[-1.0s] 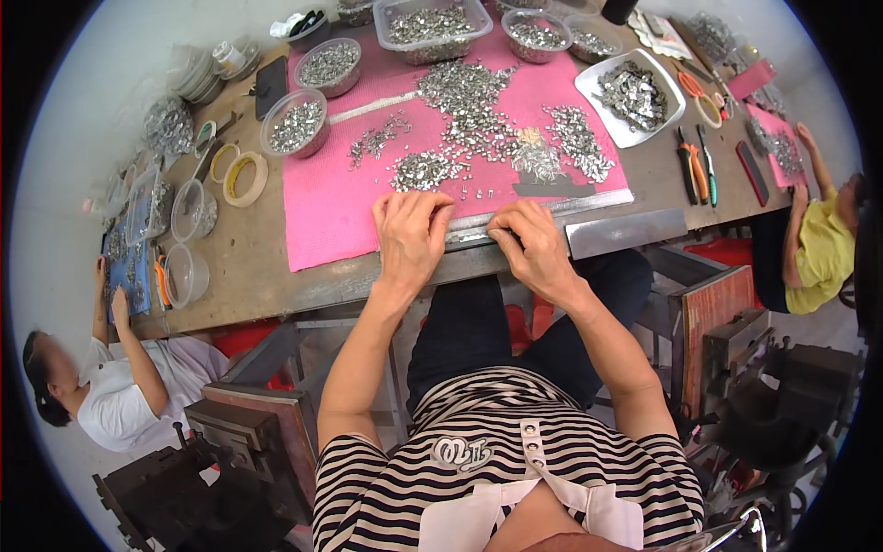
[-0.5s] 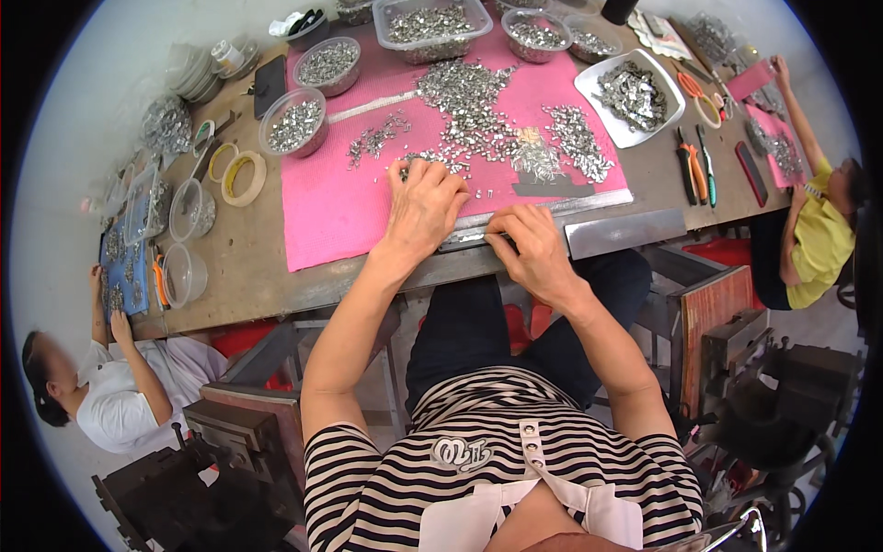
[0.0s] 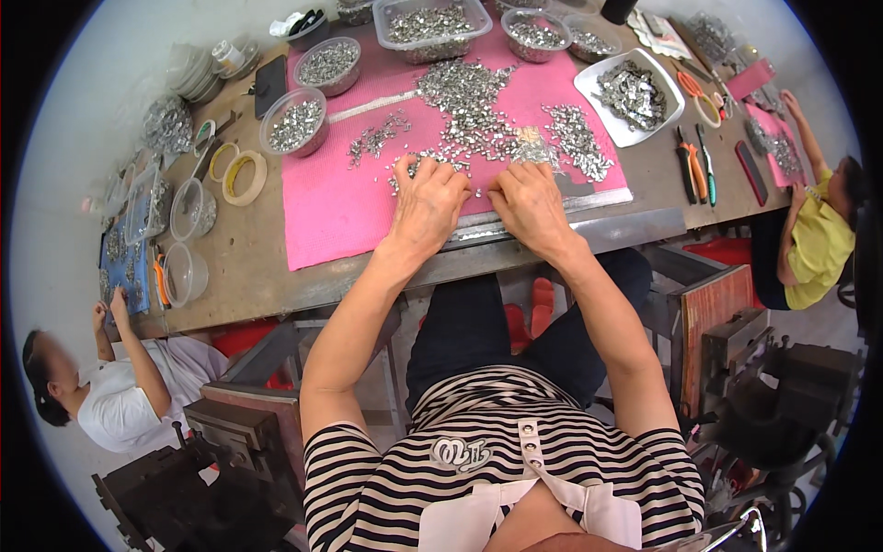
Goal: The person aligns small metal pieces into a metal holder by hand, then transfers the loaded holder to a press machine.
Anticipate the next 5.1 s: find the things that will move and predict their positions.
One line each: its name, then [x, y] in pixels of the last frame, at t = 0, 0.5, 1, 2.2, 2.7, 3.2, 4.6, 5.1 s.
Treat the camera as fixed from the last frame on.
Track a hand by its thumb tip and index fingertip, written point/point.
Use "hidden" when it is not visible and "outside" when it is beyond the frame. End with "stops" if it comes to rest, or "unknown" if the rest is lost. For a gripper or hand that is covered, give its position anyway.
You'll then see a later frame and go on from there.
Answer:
long grey metal holder: [483, 232] [491, 233] [494, 229] [486, 232] [491, 232] [504, 229] [510, 229] [485, 232]
left hand: [468, 193]/[464, 188] [487, 231]/[485, 225] [491, 234]/[488, 227] [462, 184]/[462, 178] [465, 190]/[465, 184] [497, 230]/[498, 223] [494, 243]/[498, 224] [450, 252]/[434, 224]
right hand: [493, 192]/[496, 187] [506, 231]/[508, 225] [501, 211]/[499, 206] [498, 197]/[505, 193] [522, 208]/[525, 204] [532, 195]/[536, 192] [531, 225]/[528, 209] [535, 253]/[533, 213]

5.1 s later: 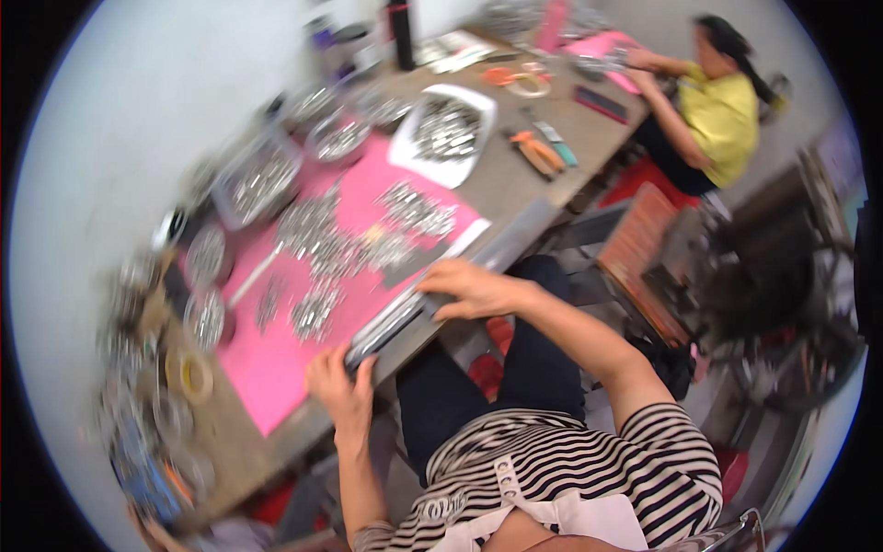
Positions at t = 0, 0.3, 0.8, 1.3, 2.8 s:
long grey metal holder: [389, 327] [403, 321] [660, 262] [681, 266] [688, 266]
large dark press handwheel: [811, 362] [811, 362] [811, 362] [811, 362] [815, 339]
left hand: [372, 358]/[346, 345] [374, 344]/[359, 330] [632, 241]/[639, 218] [684, 241]/[692, 231] [687, 300]/[690, 245]
right hand: [437, 319]/[417, 289] [457, 323]/[444, 286] [670, 308]/[688, 292] [664, 290]/[682, 300] [841, 365]/[842, 371]

